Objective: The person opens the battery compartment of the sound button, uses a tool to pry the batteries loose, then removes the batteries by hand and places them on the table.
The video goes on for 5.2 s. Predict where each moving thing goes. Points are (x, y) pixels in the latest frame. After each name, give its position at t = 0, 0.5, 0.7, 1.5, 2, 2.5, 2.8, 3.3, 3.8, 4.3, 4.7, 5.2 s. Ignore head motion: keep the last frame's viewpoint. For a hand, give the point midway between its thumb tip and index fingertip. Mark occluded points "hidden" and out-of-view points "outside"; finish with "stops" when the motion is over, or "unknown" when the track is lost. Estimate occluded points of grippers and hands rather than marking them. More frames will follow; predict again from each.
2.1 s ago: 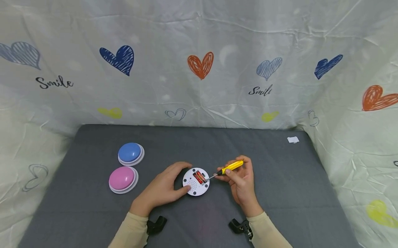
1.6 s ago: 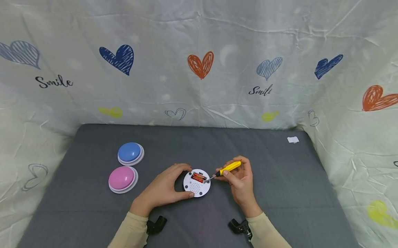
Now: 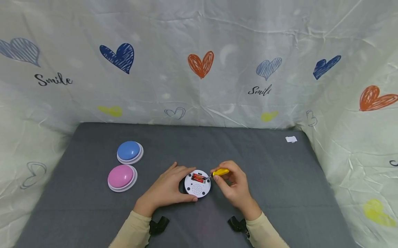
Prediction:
yellow-handled screwdriver: (216, 174) (222, 170) (224, 169) (226, 167) (227, 168) (229, 166) (235, 163) (257, 155) (269, 159) (271, 170) stops
right hand: (204, 170) (211, 166) (213, 165) (216, 163) (218, 161) (221, 158) (227, 154) (247, 147) (255, 150) (254, 160) (254, 163) (255, 163)

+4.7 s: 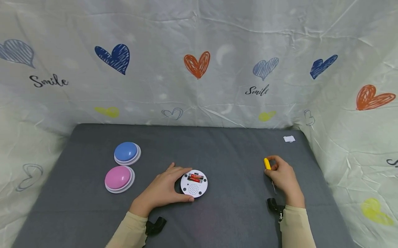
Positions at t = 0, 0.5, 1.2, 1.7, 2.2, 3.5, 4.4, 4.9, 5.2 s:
red and black battery: (196, 176) (196, 176) (196, 176) (196, 176) (201, 178) stops
right hand: (252, 163) (253, 163) (215, 164) (189, 175) (190, 178) (189, 180) (192, 180) (190, 182) (190, 177)

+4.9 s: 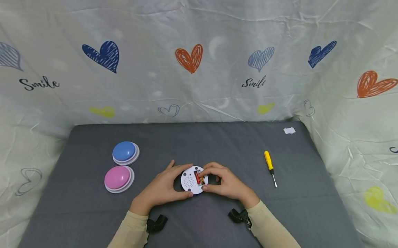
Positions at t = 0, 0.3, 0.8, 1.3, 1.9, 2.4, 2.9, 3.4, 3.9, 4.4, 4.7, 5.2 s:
red and black battery: (201, 178) (201, 177) (202, 179) (202, 179) (203, 183) (203, 180) (204, 182) (204, 182) (205, 181) (239, 158) (261, 150) (285, 146)
right hand: (189, 180) (189, 174) (189, 178) (189, 178) (190, 184) (192, 181) (191, 180) (191, 182) (191, 180) (223, 158) (246, 149) (267, 145)

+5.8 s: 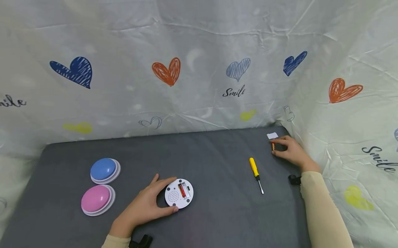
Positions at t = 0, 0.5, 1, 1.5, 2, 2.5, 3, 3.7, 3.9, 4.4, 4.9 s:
right hand: (257, 146) (258, 146) (258, 145) (256, 145) (259, 142) (213, 163) (170, 186) (168, 189) (168, 189) (168, 188) (169, 192)

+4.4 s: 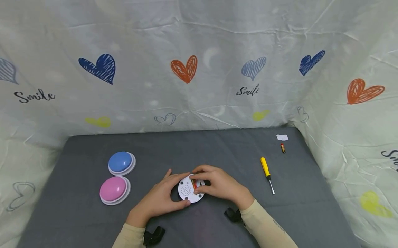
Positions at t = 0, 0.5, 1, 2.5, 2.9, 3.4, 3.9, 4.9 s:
red and black battery: (195, 185) (194, 183) (196, 184) (199, 184) (199, 183) (229, 157) (275, 145) (293, 155)
right hand: (180, 183) (181, 187) (183, 184) (181, 181) (182, 181) (213, 159) (257, 145) (275, 153)

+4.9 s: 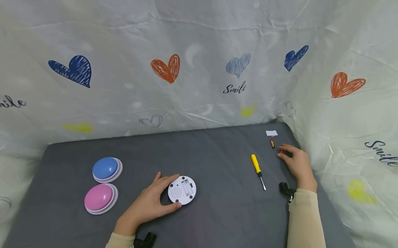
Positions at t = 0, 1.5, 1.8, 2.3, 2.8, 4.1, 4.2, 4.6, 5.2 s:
round sound button with white base: (182, 191) (182, 191) (182, 191) (181, 191) (183, 189) (229, 155) (232, 152) (242, 144) (245, 138)
red and black battery: (282, 152) (277, 144) stops
left hand: (170, 186) (169, 187) (169, 187) (170, 187) (171, 186) (217, 152) (219, 150) (228, 141) (232, 135)
right hand: (265, 150) (260, 144) (230, 154) (171, 188) (170, 189) (218, 155) (221, 152) (231, 145) (235, 141)

